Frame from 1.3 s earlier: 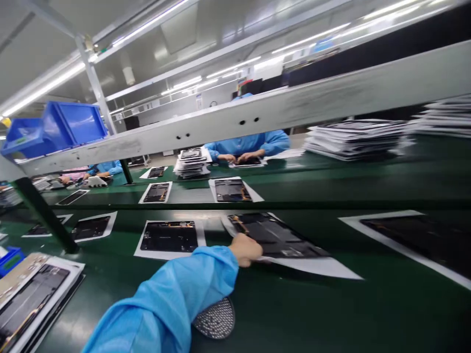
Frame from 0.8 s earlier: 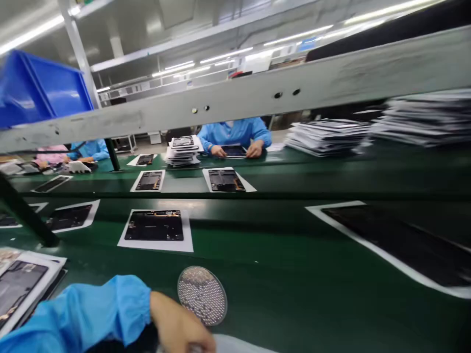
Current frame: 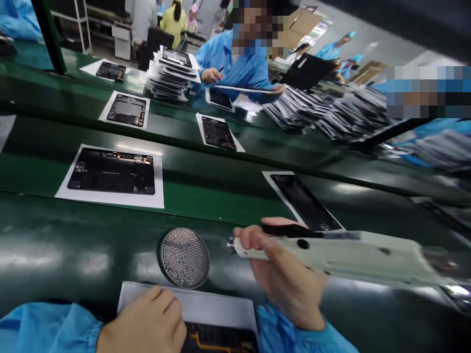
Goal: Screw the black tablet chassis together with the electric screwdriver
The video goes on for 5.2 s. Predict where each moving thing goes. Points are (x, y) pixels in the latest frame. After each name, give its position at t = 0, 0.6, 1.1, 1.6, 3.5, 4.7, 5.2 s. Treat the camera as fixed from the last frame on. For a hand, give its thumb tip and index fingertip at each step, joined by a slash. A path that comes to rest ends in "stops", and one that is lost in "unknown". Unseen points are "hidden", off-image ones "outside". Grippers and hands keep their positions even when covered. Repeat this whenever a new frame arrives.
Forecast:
black tablet chassis on white sheet: (206, 339) (222, 345) (230, 346) outside outside outside outside
pale green electric screwdriver: (339, 255) (288, 240) (302, 244) outside outside (413, 247) outside
left hand: (180, 333)/(172, 327) (202, 329)/(192, 328) (207, 339)/(199, 326) (234, 335)/(231, 340) outside/(284, 340) (322, 350)/(311, 334) (319, 306)/(310, 303)
right hand: (261, 233)/(270, 221) (236, 234)/(243, 224) (252, 237)/(259, 226) outside/(339, 338) (403, 316)/(409, 300) (341, 241)/(346, 231) (413, 261)/(423, 246)

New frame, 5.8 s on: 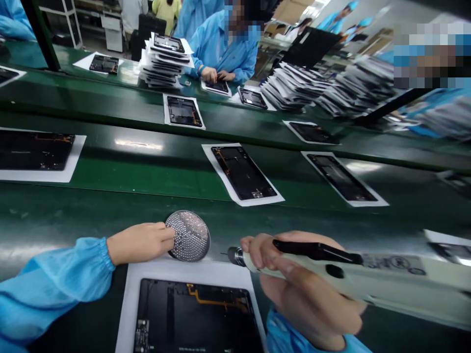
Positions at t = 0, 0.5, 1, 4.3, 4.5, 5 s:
black tablet chassis on white sheet: (197, 322) (197, 322) (225, 351) (186, 171) (186, 171) (163, 166)
black tablet chassis on white sheet: (243, 172) (243, 172) (243, 172) (286, 174) (330, 264) (228, 302)
pale green electric screwdriver: (364, 279) (360, 295) (321, 296) hidden hidden hidden
round metal screw tray: (187, 235) (197, 229) (213, 227) stops
left hand: (167, 246)/(161, 249) (177, 236)/(176, 239) (208, 290)/(201, 292) (292, 186)/(275, 183) (311, 285)/(305, 267) (168, 209)/(165, 210)
right hand: (280, 257)/(288, 242) (275, 274)/(281, 258) (250, 285)/(255, 271) unknown

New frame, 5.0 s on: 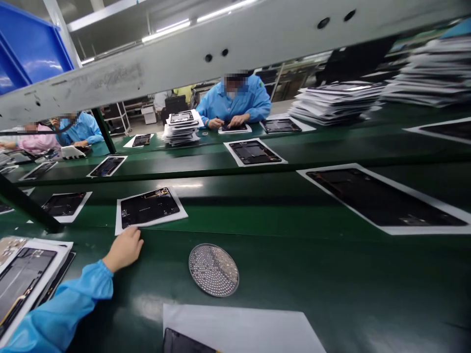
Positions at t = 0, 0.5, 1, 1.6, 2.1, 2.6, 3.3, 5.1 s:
black tablet chassis on white sheet: (149, 207) (148, 196) stops
black tablet chassis on white sheet: (190, 344) outside outside outside outside outside outside outside
pale green electric screwdriver: hidden outside (345, 264) (356, 265) (374, 267) outside outside hidden
left hand: (142, 238)/(144, 240) outside (244, 345)/(249, 348) (272, 336)/(276, 345) (284, 340)/(287, 349) (319, 343)/outside outside outside

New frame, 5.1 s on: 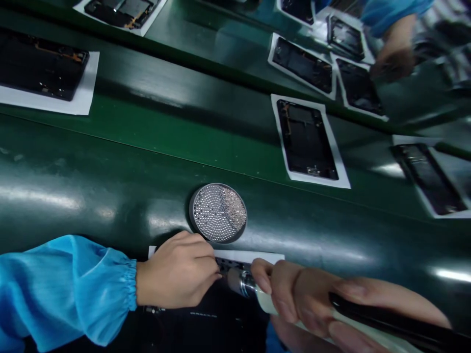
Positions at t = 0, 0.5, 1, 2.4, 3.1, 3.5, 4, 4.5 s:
black tablet chassis on white sheet: (202, 314) (203, 316) (197, 320) (206, 328) (223, 311) (231, 304) (229, 304) (214, 315)
pale green electric screwdriver: hidden hidden hidden (430, 350) hidden outside (469, 270) hidden
left hand: (220, 272)/(210, 277) (220, 275)/(206, 278) (212, 277)/(204, 269) (206, 285)/(195, 286) (208, 289)/(214, 269) (209, 288)/(215, 271) (211, 290)/(215, 271) (206, 283)/(205, 270)

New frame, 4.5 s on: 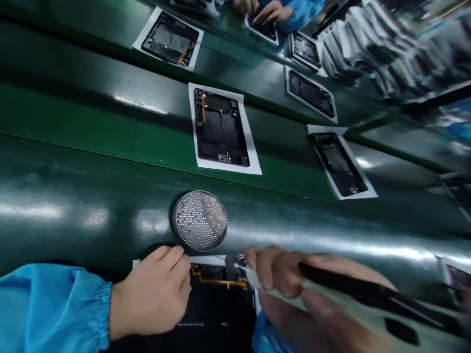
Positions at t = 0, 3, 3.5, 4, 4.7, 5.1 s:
black tablet chassis on white sheet: (195, 316) (36, 97) stops
black tablet chassis on white sheet: (220, 127) (209, 84) (319, 97) outside (252, 310) (264, 313)
pale green electric screwdriver: (394, 322) hidden hidden hidden (469, 269) (468, 265)
left hand: (190, 285)/(189, 272) (138, 141)/(134, 136) (227, 106)/(215, 111) (176, 274)/(212, 280) (202, 270)/(204, 278) (209, 271)/(213, 279)

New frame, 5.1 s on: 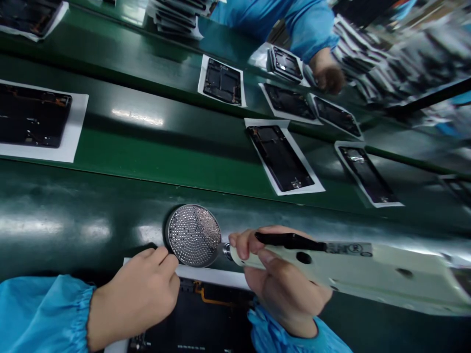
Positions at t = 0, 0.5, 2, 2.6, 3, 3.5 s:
black tablet chassis on white sheet: (197, 322) (208, 318) (249, 347) (267, 341) (288, 329) (299, 329)
pale green electric screwdriver: (342, 268) (352, 266) outside outside outside outside
left hand: (162, 279)/(163, 287) (174, 277)/(175, 285) (250, 309)/(235, 302) (264, 307)/(248, 300) (276, 312)/(270, 293) (286, 311)/(280, 289)
right hand: (261, 247)/(266, 234) (273, 248)/(279, 235) (338, 314)/(352, 300) (365, 314)/(376, 303) (381, 258)/(394, 248) (377, 259)/(394, 251)

